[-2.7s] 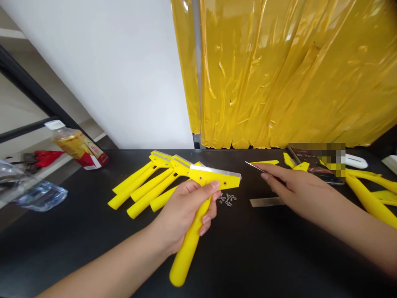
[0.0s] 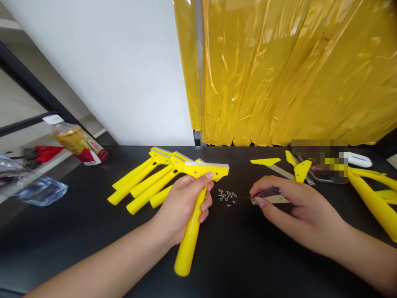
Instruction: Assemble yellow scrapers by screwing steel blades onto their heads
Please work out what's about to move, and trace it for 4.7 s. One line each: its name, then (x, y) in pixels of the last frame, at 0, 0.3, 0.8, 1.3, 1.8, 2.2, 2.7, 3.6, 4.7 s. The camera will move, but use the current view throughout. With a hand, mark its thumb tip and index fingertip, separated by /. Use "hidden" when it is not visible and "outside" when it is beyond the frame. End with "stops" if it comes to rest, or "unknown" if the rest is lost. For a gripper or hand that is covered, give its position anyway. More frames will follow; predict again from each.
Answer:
yellow scraper with steel blade: (195, 211) (195, 212) (195, 212) (195, 212) (196, 213) (196, 214) (197, 216) (202, 227) (202, 230)
small purple-handled screwdriver: (262, 194) (263, 193) (263, 193) (262, 201) (262, 199) (263, 197) (263, 195) (296, 208) (288, 220)
small silver screw: hidden (236, 204) (236, 204) (236, 204) (236, 204) (241, 210) (241, 210) (236, 196) (235, 200)
left hand: (215, 172)/(209, 190) (214, 173)/(209, 190) (214, 174)/(209, 190) (215, 174)/(210, 190) (217, 175)/(211, 191) (214, 173)/(212, 192) (219, 177)/(213, 194) (232, 194)/(220, 212) (234, 198)/(220, 218)
right hand: (257, 199)/(251, 198) (257, 197)/(252, 197) (258, 197)/(253, 197) (259, 205)/(255, 208) (258, 203)/(254, 205) (258, 200)/(255, 202) (258, 199)/(255, 202) (285, 215)/(274, 205) (279, 219)/(270, 217)

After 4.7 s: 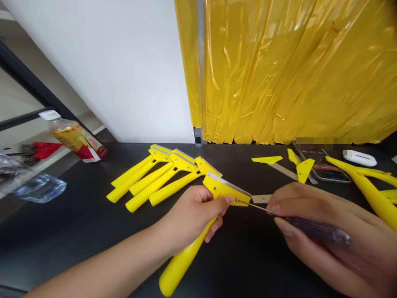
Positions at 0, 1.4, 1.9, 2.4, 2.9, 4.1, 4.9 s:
yellow scraper with steel blade: (202, 229) (196, 224) (195, 224) (195, 222) (193, 222) (194, 204) (205, 204)
small purple-handled screwdriver: (293, 221) (275, 206) (272, 201) (269, 201) (267, 202) (262, 190) (258, 200)
small silver screw: (237, 199) (226, 192) (226, 192) (225, 191) (224, 191) (218, 171) (234, 174)
left hand: (235, 196)/(221, 216) (226, 189)/(213, 213) (227, 189)/(214, 213) (226, 188)/(213, 210) (225, 188)/(212, 211) (210, 167)/(211, 177) (218, 171)/(221, 184)
right hand: (283, 219)/(274, 217) (271, 214)/(273, 206) (268, 211)/(274, 204) (271, 210)/(271, 207) (268, 211)/(271, 209) (261, 198)/(257, 201) (248, 199)/(249, 207)

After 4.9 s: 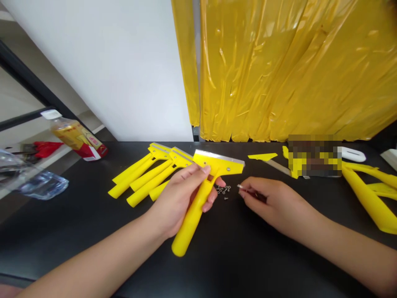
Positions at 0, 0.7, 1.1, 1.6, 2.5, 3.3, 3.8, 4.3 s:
yellow scraper with steel blade: (201, 197) (221, 229) (220, 233) (216, 230) (224, 240) (217, 228) (216, 223) (206, 203)
small purple-handled screwdriver: (252, 194) (262, 189) (263, 190) (265, 193) hidden (265, 192) (265, 191) (263, 173)
small silver screw: (228, 169) (260, 225) (258, 234) (254, 228) (266, 247) (256, 227) (251, 221) (239, 187)
left hand: (213, 166)/(217, 179) (247, 214)/(246, 233) (248, 222)/(243, 240) (245, 217)/(240, 236) (249, 228)/(256, 244) (245, 216)/(241, 234) (241, 203)/(237, 209) (226, 181)/(226, 188)
right hand: (243, 194)/(244, 201) (244, 189)/(245, 207) (245, 198)/(248, 210) (243, 200)/(240, 209) unknown

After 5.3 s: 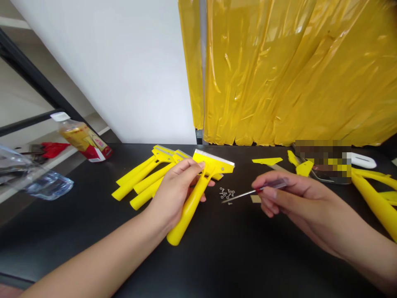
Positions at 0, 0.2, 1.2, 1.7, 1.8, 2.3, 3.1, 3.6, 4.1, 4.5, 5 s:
yellow scraper with steel blade: (195, 195) (199, 198) (201, 198) (202, 201) (202, 201) (202, 201) (202, 202) (202, 203) (207, 214) (209, 218) (206, 216)
small purple-handled screwdriver: (257, 190) (259, 201) (257, 205) (262, 204) (262, 203) (262, 201) (263, 200) (264, 193) (290, 199) (276, 198) (272, 207)
small silver screw: (223, 169) (227, 175) (230, 178) (232, 180) (233, 180) (233, 182) (233, 182) (234, 185) (242, 197) (244, 203) (239, 194)
small silver screw: (230, 204) (230, 204) (230, 204) (236, 202) (237, 201) (236, 204) (238, 201) (238, 199) (234, 187) (230, 188) (227, 184)
left hand: (208, 163)/(205, 169) (212, 168)/(209, 174) (218, 170)/(212, 178) (220, 172)/(214, 179) (220, 173)/(214, 180) (221, 174)/(214, 181) (221, 175)/(214, 182) (223, 177)/(216, 184) (231, 187)/(225, 195) (234, 190)/(227, 199) (231, 189)/(225, 198)
right hand: (260, 191)/(255, 192) (256, 206)/(249, 201) (253, 212)/(243, 208) (258, 209)/(249, 208) (258, 208)/(250, 206) (260, 205)/(251, 205) (261, 205)/(253, 205) (259, 197)/(254, 198) (285, 202)/(277, 195) (274, 204)/(264, 198) (276, 215)/(268, 217)

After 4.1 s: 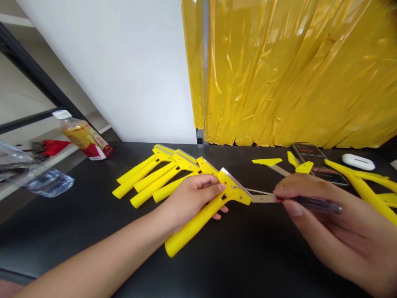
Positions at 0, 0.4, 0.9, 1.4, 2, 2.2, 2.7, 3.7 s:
yellow scraper with steel blade: (206, 213) (208, 217) (205, 215) (198, 212) stops
small purple-handled screwdriver: (288, 199) (275, 198) (271, 206) (262, 192) (260, 192) (260, 191) (258, 190) (257, 190)
small silver screw: (233, 186) (229, 187) (227, 183) (220, 174) stops
left hand: (230, 186)/(225, 194) (234, 190)/(226, 198) (230, 189)/(224, 197) (222, 180)/(218, 188) (216, 180)/(214, 188) stops
right hand: (283, 202)/(275, 194) (273, 204)/(263, 197) (275, 215)/(267, 216) (264, 200)/(265, 196) (259, 199)/(261, 200) (259, 199)/(258, 196) (257, 195)/(256, 192) (256, 196)/(255, 190)

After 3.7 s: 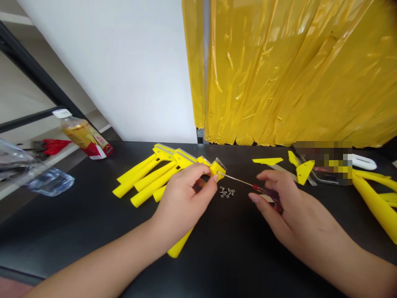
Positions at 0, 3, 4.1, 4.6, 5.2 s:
yellow scraper with steel blade: (197, 210) (177, 182) stops
yellow scraper handle without blade: (374, 199) hidden (209, 218) (208, 219) (214, 227)
left hand: (216, 178)/(214, 184) (249, 207)/(247, 181) (232, 190)/(230, 197) (231, 189)/(231, 203) (243, 199)/(240, 213)

